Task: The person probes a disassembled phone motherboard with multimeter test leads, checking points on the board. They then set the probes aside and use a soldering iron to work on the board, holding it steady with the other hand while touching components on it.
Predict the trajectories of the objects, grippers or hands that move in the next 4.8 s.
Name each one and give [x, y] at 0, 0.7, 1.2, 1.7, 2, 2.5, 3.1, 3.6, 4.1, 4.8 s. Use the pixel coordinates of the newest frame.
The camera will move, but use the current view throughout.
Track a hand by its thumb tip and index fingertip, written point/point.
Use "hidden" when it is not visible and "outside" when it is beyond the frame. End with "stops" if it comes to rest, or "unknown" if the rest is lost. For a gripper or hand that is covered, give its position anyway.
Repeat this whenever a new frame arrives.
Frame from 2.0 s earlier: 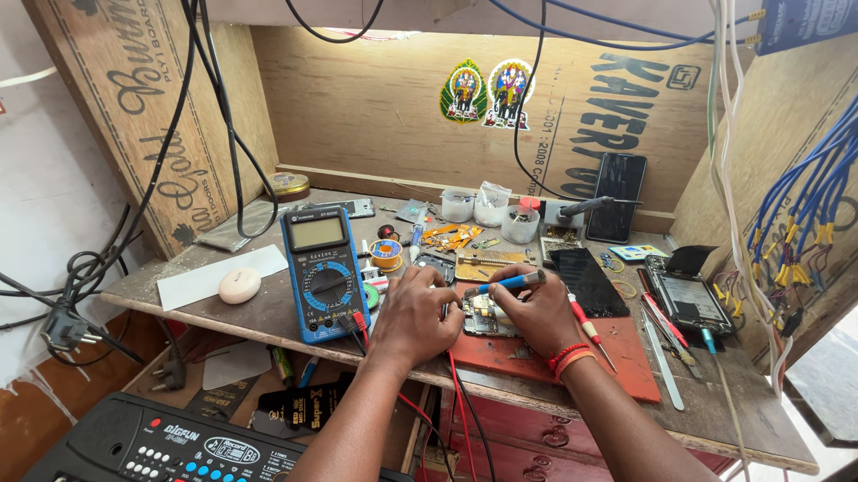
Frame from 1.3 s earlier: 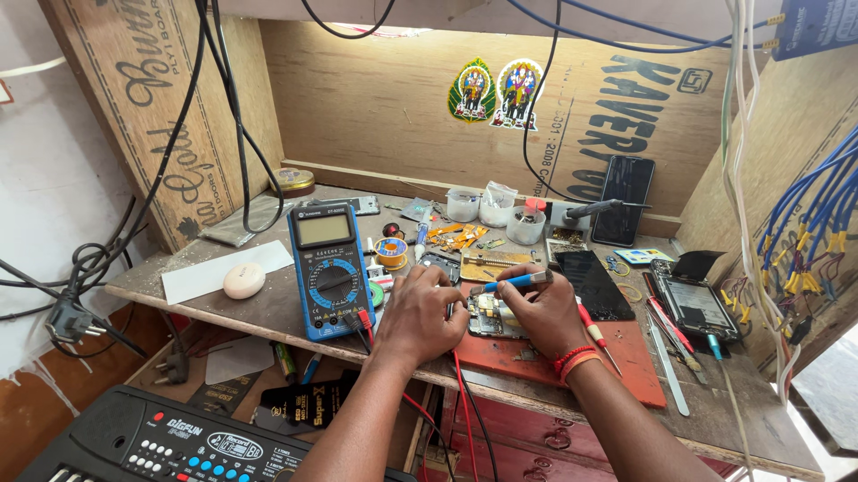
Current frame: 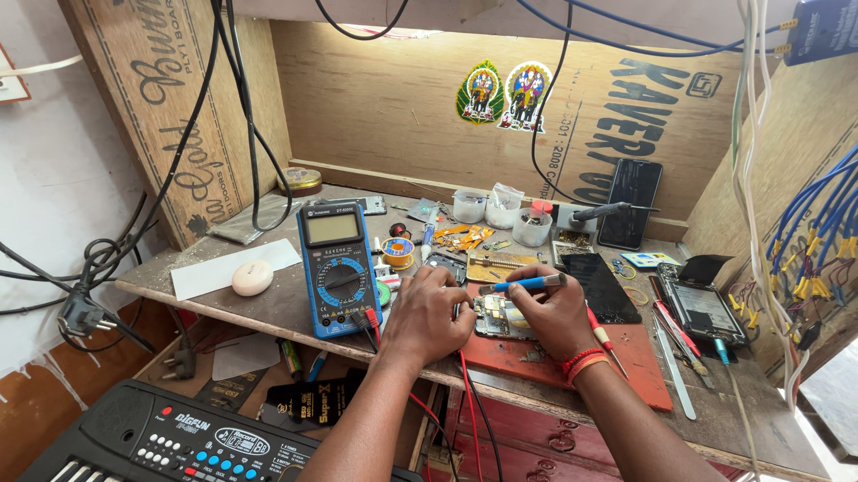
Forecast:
blue-handled cleaning brush: [524, 284] [521, 286] [522, 283] [525, 281] [535, 280] [525, 286] [527, 291] [534, 275] [525, 282] [504, 270]
left hand: [466, 308]/[465, 306] [467, 301]/[463, 288] [466, 301]/[461, 289] [464, 308]/[470, 303] [466, 306]/[470, 303] [463, 307]/[470, 310] [464, 310]/[469, 312] [462, 306]/[467, 310] [463, 307]/[468, 307] [496, 314]/[468, 303]
right hand: [512, 287]/[510, 282] [508, 293]/[504, 285] [511, 286]/[508, 281] [513, 283]/[511, 280] [525, 276]/[523, 278] [520, 282]/[519, 290] [515, 287]/[513, 294] [525, 280]/[522, 273] [520, 282]/[517, 284] [512, 282]/[505, 247]

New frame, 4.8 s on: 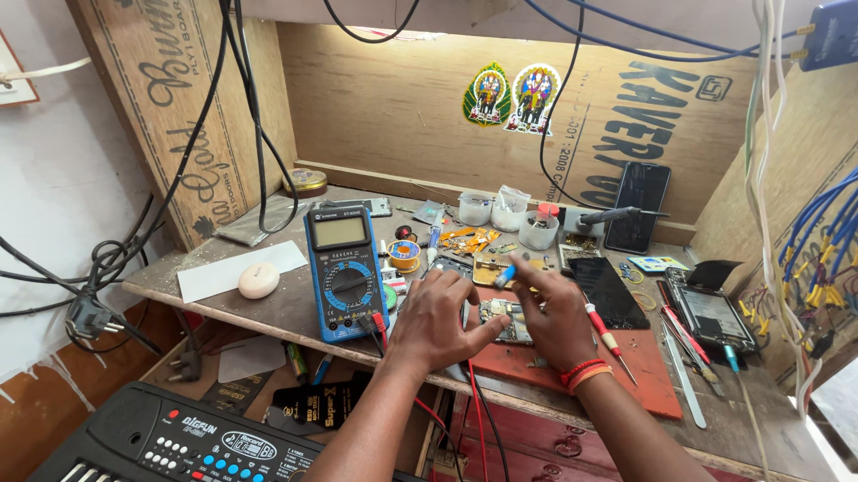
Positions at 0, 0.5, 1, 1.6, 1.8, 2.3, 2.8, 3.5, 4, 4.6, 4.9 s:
blue-handled cleaning brush: [508, 274] [496, 283] [513, 288] [539, 281] [529, 282] [537, 281] [544, 279] [541, 281] [543, 276] stops
left hand: [500, 320]/[471, 308] [484, 307]/[473, 301] [492, 305]/[477, 299] [472, 314]/[477, 320] stops
right hand: [516, 287]/[509, 252] [500, 296]/[495, 258] [516, 295]/[516, 275] [535, 271]/[532, 273] [518, 281]/[518, 281] [522, 279]/[526, 278] [531, 272]/[535, 274] [536, 268]/[541, 274] stops

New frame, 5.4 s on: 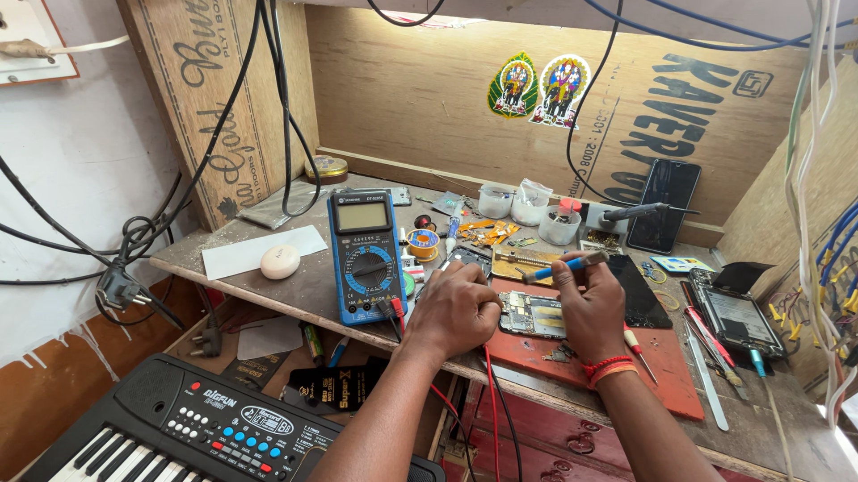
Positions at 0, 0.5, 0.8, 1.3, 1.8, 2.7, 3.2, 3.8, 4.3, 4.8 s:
blue-handled cleaning brush: [562, 269] [551, 270] [546, 275] [542, 282] [539, 274] [539, 273] [537, 281] [539, 281] [555, 279] [548, 282]
left hand: [490, 306]/[494, 311] [489, 306]/[493, 310] [488, 294]/[483, 283] [482, 296]/[477, 286] stops
right hand: [554, 264]/[559, 265] [540, 270]/[547, 266] [542, 274]/[540, 271] [539, 280]/[537, 279] [537, 273]/[536, 271] [540, 270]/[539, 271] [538, 277]/[534, 276] [538, 278]/[534, 276] [555, 269]/[549, 274] [546, 271]/[542, 278]

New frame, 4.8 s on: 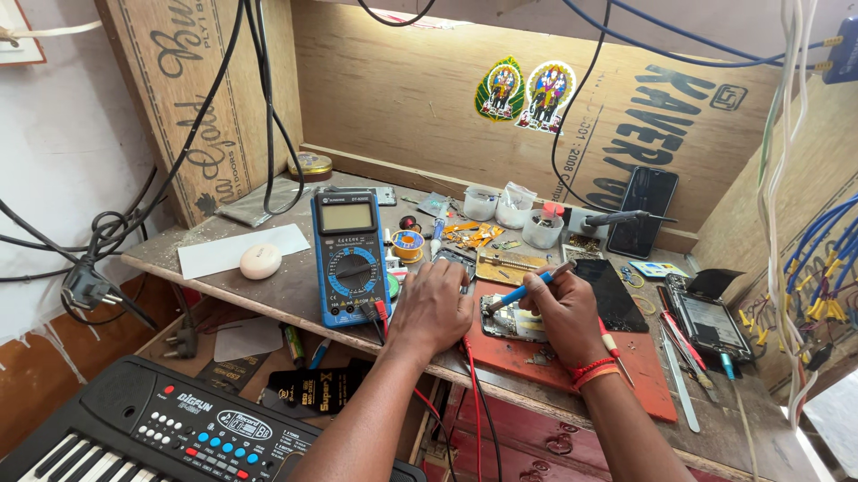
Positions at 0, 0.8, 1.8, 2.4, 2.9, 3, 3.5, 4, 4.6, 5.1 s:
blue-handled cleaning brush: [531, 287] [529, 291] [523, 294] [528, 299] [538, 290] [537, 291] [542, 291] [543, 293] [591, 287] [629, 278]
left hand: [464, 293]/[461, 283] [465, 293]/[462, 283] [462, 297]/[460, 288] [464, 299]/[462, 289] [479, 321]/[478, 314] [483, 323]/[481, 312] [483, 324]/[479, 302] [483, 323]/[478, 301] [495, 336]/[484, 294] [492, 346]/[487, 296]
right hand: [530, 276]/[526, 283] [528, 278]/[525, 290] [519, 287]/[522, 299] [524, 285]/[527, 302] [537, 276]/[535, 294] [537, 276]/[535, 294] [542, 276]/[539, 287] [540, 276]/[538, 286] [594, 266]/[587, 279] [618, 269]/[622, 267]

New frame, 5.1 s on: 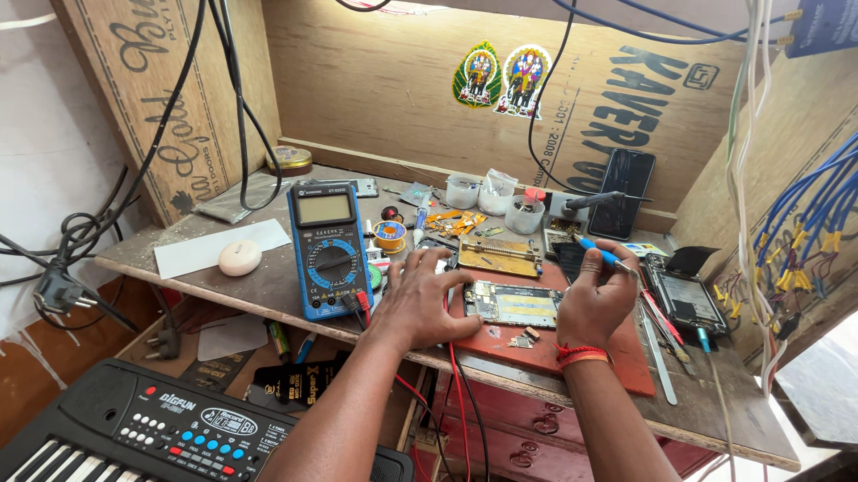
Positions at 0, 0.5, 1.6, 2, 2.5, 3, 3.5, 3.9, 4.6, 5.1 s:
blue-handled cleaning brush: [605, 256] [585, 258] [530, 265] [538, 263] [570, 263] [572, 266] [567, 265] [536, 268] stops
right hand: [594, 247]/[598, 246] [583, 240]/[586, 257] [526, 256]/[536, 263] [539, 252]/[549, 260] [563, 250]/[567, 263] [565, 249]/[569, 263] [556, 247]/[557, 253] [532, 256]/[531, 256] stops

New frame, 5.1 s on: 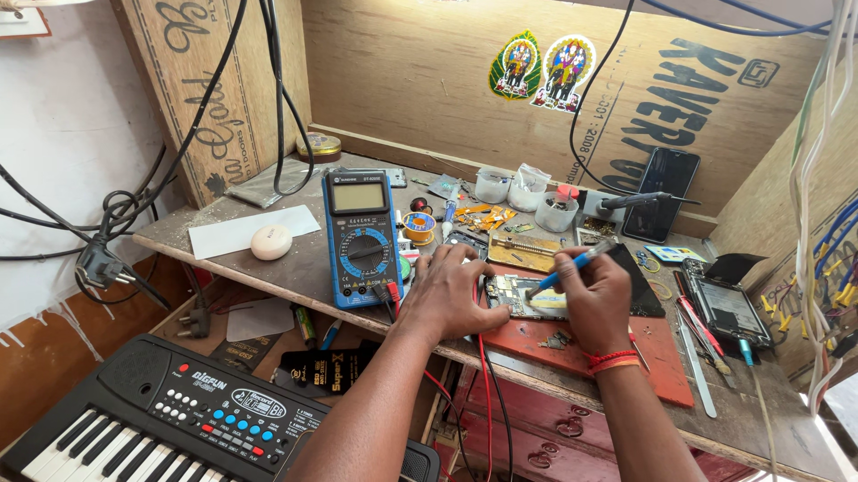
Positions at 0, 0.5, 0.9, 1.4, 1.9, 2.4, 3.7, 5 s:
blue-handled cleaning brush: [570, 268] [572, 274] [600, 271] [621, 274] [590, 272] [584, 274] [629, 273] [569, 265]
right hand: [562, 256]/[560, 259] [571, 258]/[564, 259] [597, 253]/[589, 256] [622, 248]/[617, 253] [588, 258]/[592, 254] [585, 259]/[588, 254] [619, 255]/[620, 249] [559, 259]/[559, 259]

